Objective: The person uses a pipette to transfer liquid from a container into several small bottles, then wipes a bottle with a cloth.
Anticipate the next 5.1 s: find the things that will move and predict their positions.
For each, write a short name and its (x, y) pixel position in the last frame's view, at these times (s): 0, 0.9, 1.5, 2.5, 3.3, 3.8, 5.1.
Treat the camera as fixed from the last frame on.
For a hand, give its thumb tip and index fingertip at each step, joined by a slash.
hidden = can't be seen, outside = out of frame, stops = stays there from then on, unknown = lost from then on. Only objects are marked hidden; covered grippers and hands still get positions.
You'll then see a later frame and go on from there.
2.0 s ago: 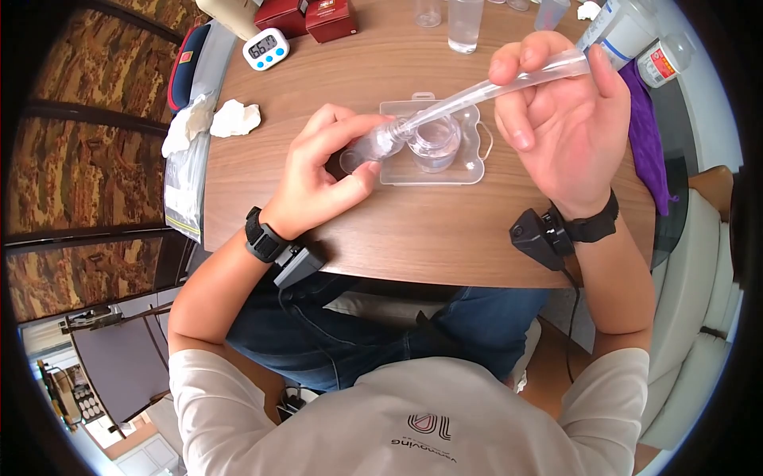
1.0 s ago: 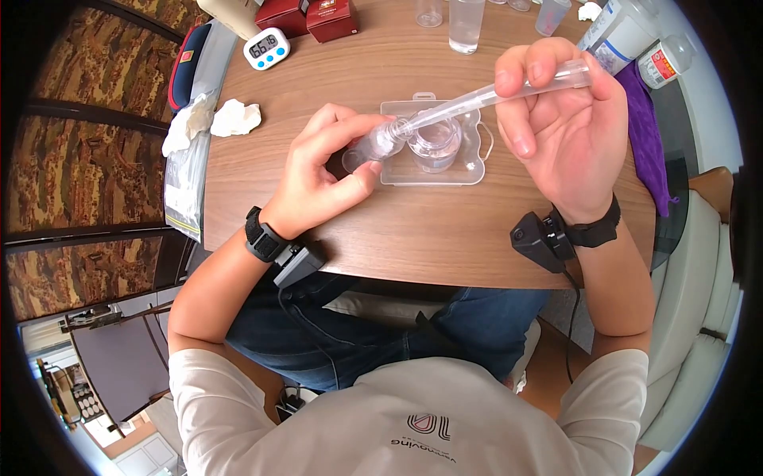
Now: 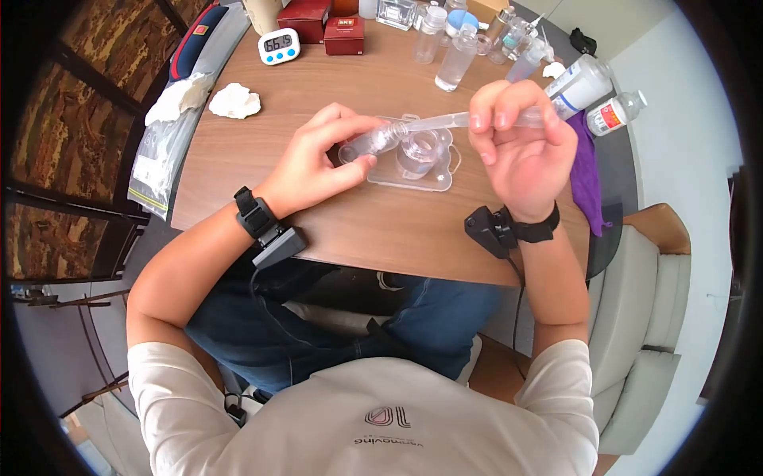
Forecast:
small clear bottle: (372, 142) (347, 122) (380, 136) (358, 132) (365, 144) (369, 152) (369, 153)
clear plastic pipette: (471, 119) (385, 108) (443, 106) (458, 121) (445, 126) (517, 142) (478, 136)
left hand: (367, 161)/(381, 127) (355, 134)/(355, 99) (374, 151)/(384, 120) (345, 152)/(359, 121) (348, 161)/(369, 130) (353, 166)/(375, 138) (354, 166)/(378, 139)
right hand: (555, 106)/(504, 123) (414, 70)/(368, 84) (507, 75)/(436, 71) (517, 97)/(450, 103) (490, 100)/(438, 117) (611, 135)/(565, 148) (575, 125)/(520, 135)

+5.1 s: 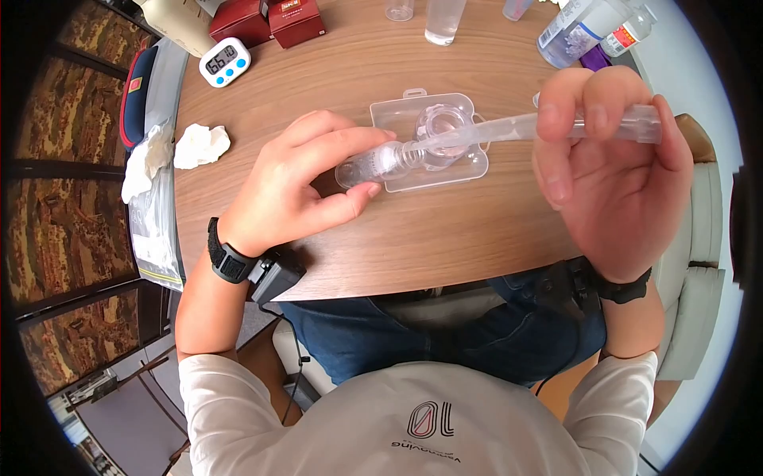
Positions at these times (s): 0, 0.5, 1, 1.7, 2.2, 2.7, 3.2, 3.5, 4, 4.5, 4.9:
clear plastic pipette: (536, 126) (547, 114) (491, 113) (595, 127) (539, 132) (513, 112) (475, 127) (486, 120) (585, 132) (532, 132) (556, 129)
right hand: (663, 100)/(608, 130) (674, 95)/(592, 96) (563, 55)/(461, 93) (717, 134)/(667, 146) (693, 119)/(590, 129) (626, 73)/(505, 76) (547, 87)/(466, 97) (545, 84)/(478, 106) (720, 157)/(669, 152) (695, 123)/(586, 114) (713, 141)/(627, 123)

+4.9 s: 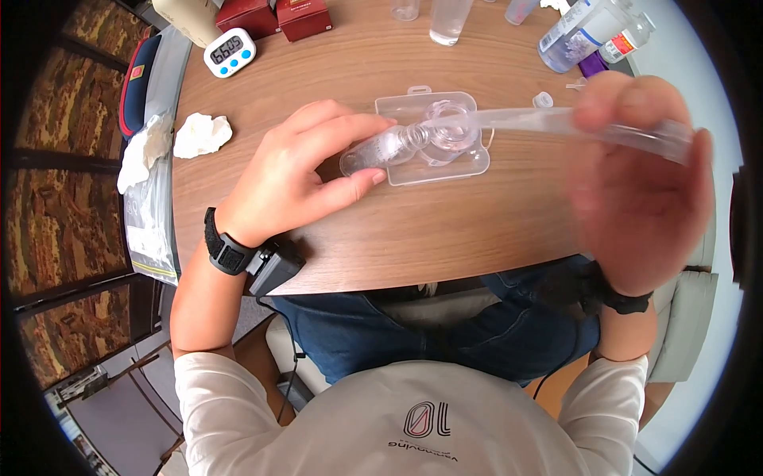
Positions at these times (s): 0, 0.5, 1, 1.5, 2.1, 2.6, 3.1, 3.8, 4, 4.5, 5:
clear plastic pipette: (563, 120) (486, 106) (484, 105) (487, 112) (555, 129) (543, 125) (557, 114) (493, 112) (491, 111) (585, 109) (548, 123)
right hand: (704, 133)/(627, 114) (552, 70)/(477, 73) (544, 58)/(464, 82) (531, 75)/(476, 113) (675, 112)/(604, 126) (690, 117)/(578, 112) (680, 107)/(588, 105) (541, 72)/(468, 103) (537, 81)/(467, 101) (696, 117)/(648, 123) (700, 135)/(605, 134)

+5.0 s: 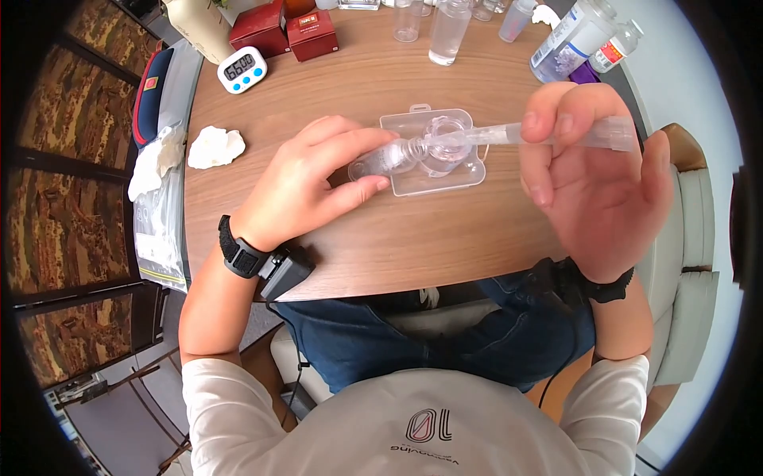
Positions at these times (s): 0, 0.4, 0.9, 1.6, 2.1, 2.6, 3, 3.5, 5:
small clear bottle: (386, 159) (386, 160) (386, 159) (382, 144) (378, 144) (379, 145) (381, 148) (386, 155) (387, 154)
clear plastic pipette: (527, 133) (525, 136) (529, 141) (477, 126) (477, 135) (476, 130) (511, 120) (533, 133) (488, 127)
left hand: (377, 182)/(389, 140) (377, 183)/(388, 140) (376, 183)/(389, 141) (373, 173)/(379, 128) (370, 168)/(376, 125) (369, 170)/(375, 127) (369, 173)/(378, 130) (375, 178)/(386, 136) (374, 179)/(382, 137)
right hand: (666, 128)/(575, 138) (666, 130)/(572, 141) (651, 120)/(587, 160) (530, 92)/(462, 99) (545, 80)/(462, 109) (517, 97)/(460, 117) (596, 88)/(535, 116) (656, 115)/(587, 142) (554, 90)/(486, 88)

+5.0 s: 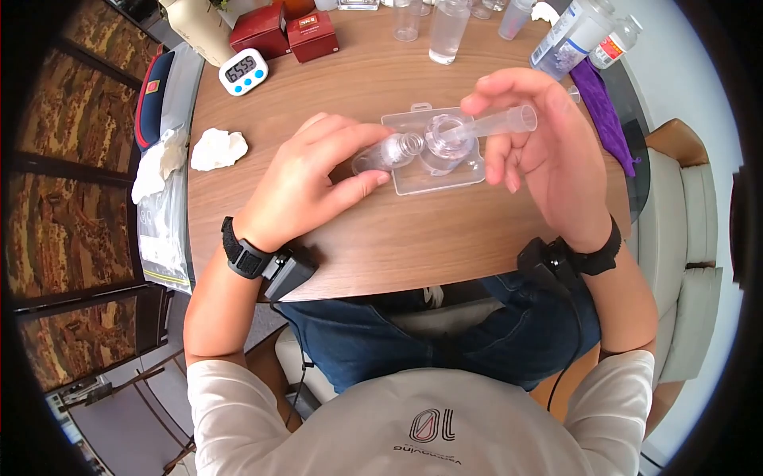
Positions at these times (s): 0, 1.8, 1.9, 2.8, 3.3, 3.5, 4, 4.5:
clear plastic pipette: (486, 125) (524, 140) (524, 139) (483, 126) (487, 123) (483, 125) (529, 113) (527, 123)
right hand: (551, 86)/(484, 86) (664, 123)/(577, 147) (663, 124)/(576, 148) (545, 83)/(476, 91) (553, 80)/(476, 87) (537, 86)/(470, 92) (624, 84)/(567, 91) (649, 102)/(571, 99)

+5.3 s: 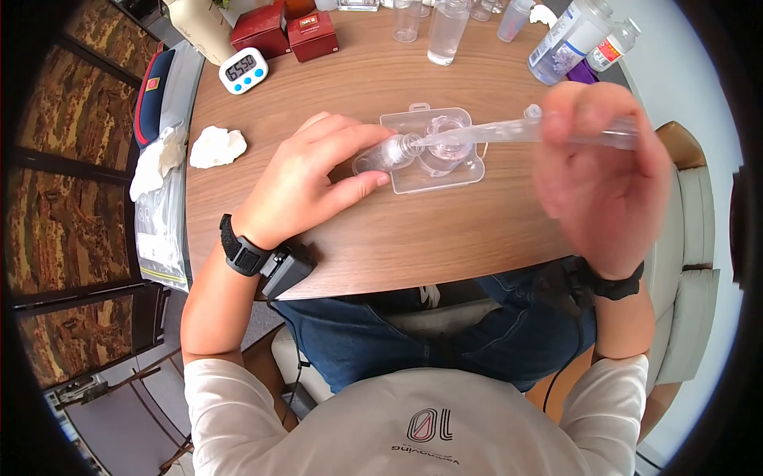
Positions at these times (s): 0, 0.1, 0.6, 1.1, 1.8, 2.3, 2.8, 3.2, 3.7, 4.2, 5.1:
clear plastic pipette: (527, 130) (571, 120) (484, 132) (477, 133) (545, 115) (523, 131) (522, 132) (566, 131) (488, 121) (479, 128) (570, 118)
right hand: (649, 115)/(590, 119) (678, 128)/(625, 122) (555, 88)/(482, 89) (521, 114)/(463, 113) (642, 109)/(575, 97) (651, 139)/(564, 127) (658, 135)/(560, 124) (676, 138)/(621, 143) (549, 88)/(483, 82) (522, 105)/(465, 111) (666, 110)/(616, 124)

